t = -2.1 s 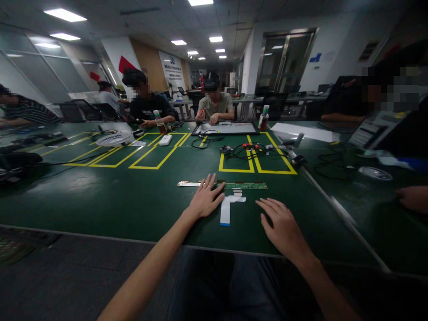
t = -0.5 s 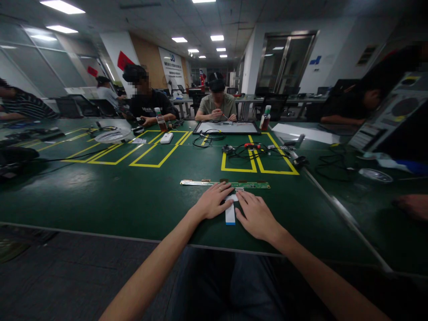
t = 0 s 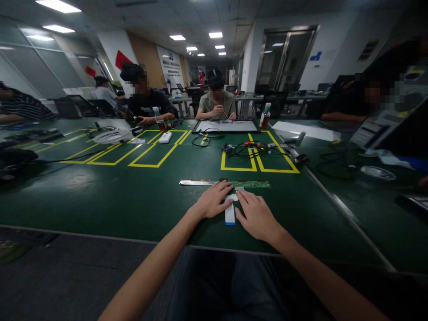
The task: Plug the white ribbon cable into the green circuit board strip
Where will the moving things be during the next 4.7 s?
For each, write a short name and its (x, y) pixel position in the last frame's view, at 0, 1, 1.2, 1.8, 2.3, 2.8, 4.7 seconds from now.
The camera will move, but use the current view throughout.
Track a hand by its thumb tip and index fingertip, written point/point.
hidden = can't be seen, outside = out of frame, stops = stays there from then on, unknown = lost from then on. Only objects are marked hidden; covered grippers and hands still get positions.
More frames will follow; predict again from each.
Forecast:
white ribbon cable: (231, 205) (230, 205) (230, 205) (231, 204) (231, 205) (232, 204) (118, 201)
green circuit board strip: (225, 184) (225, 183) (225, 184) (225, 184) (224, 185) (224, 184) (88, 205)
left hand: (233, 201)/(236, 187) (233, 200)/(236, 187) (233, 199)/(236, 188) (232, 199)/(236, 188) (232, 199)/(236, 188) (232, 201)/(241, 195) (115, 199)/(122, 194)
right hand: (237, 208)/(235, 193) (236, 208)/(235, 193) (236, 207)/(235, 192) (236, 208)/(235, 192) (237, 207)/(234, 192) (246, 199)/(241, 188) (273, 209)/(268, 198)

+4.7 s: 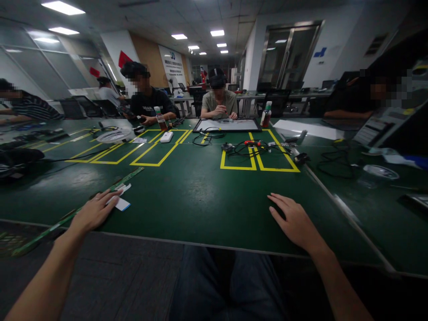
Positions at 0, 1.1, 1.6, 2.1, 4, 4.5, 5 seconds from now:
white ribbon cable: (120, 199) (120, 200) (124, 202) (185, 200) (228, 202) stops
green circuit board strip: (90, 202) (86, 204) (86, 204) (86, 204) (85, 203) (134, 189) (211, 178)
left hand: (116, 197)/(123, 192) (120, 205)/(126, 202) (125, 204)/(126, 196) (185, 207)/(189, 194) (90, 215)/(90, 207) (136, 201)/(132, 191) (207, 191)/(206, 179)

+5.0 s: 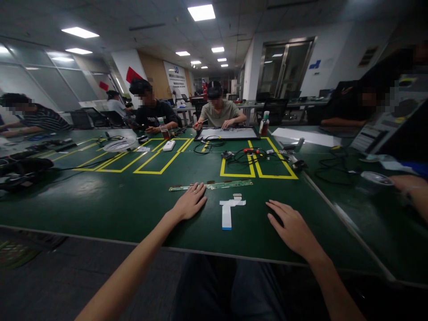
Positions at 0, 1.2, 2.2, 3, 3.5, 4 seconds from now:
green circuit board strip: (211, 185) (225, 189) stops
left hand: (207, 198)/(207, 186) (225, 199)/(228, 189) (232, 204)/(234, 192) (233, 204)/(235, 194) (233, 203)/(236, 191) (232, 203)/(237, 192)
right hand: (270, 214)/(266, 203) (237, 216)/(234, 200) (237, 215)/(236, 198) stops

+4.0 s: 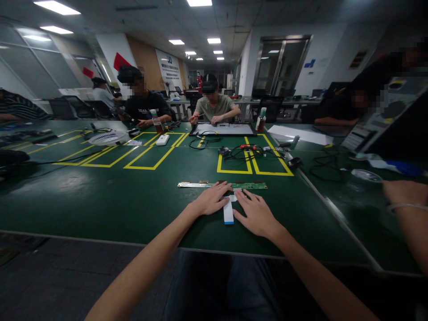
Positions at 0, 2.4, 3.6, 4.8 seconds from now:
white ribbon cable: (229, 206) (95, 208) hidden (231, 208)
green circuit board strip: (223, 185) (68, 211) (73, 210) (73, 210)
left hand: (229, 199)/(235, 189) (91, 204)/(95, 198) unknown
right hand: (233, 211)/(234, 193) (279, 211)/(272, 200) stops

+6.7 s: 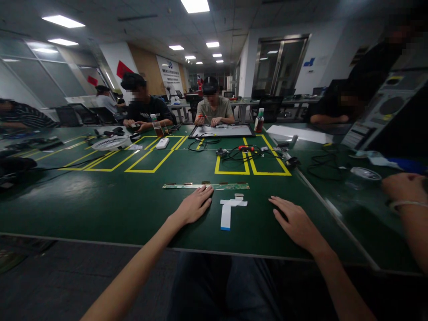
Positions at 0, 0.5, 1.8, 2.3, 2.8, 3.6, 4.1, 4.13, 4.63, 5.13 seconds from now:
green circuit board strip: (206, 186) (215, 188) (222, 188) stops
left hand: (211, 200)/(214, 189) (219, 203)/(224, 191) (230, 202)/(234, 191) (230, 202)/(234, 191) (230, 202)/(234, 191) (230, 202)/(234, 192) (229, 202)/(234, 191) (229, 201)/(234, 191) (229, 203)/(234, 195) (230, 206)/(239, 200)

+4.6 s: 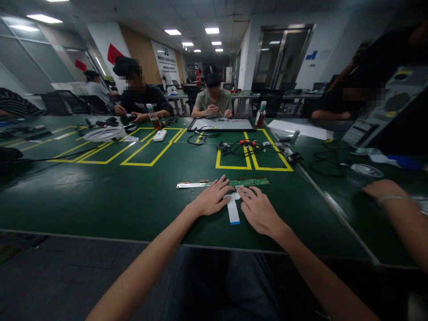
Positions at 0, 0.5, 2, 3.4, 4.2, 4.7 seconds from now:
white ribbon cable: (233, 204) (233, 204) hidden (222, 197) (228, 199) (228, 199)
green circuit board strip: (223, 184) (222, 183) hidden (64, 208) (64, 208) (71, 206)
right hand: (242, 202)/(237, 190) (244, 197)/(242, 188) (284, 205)/(281, 194) stops

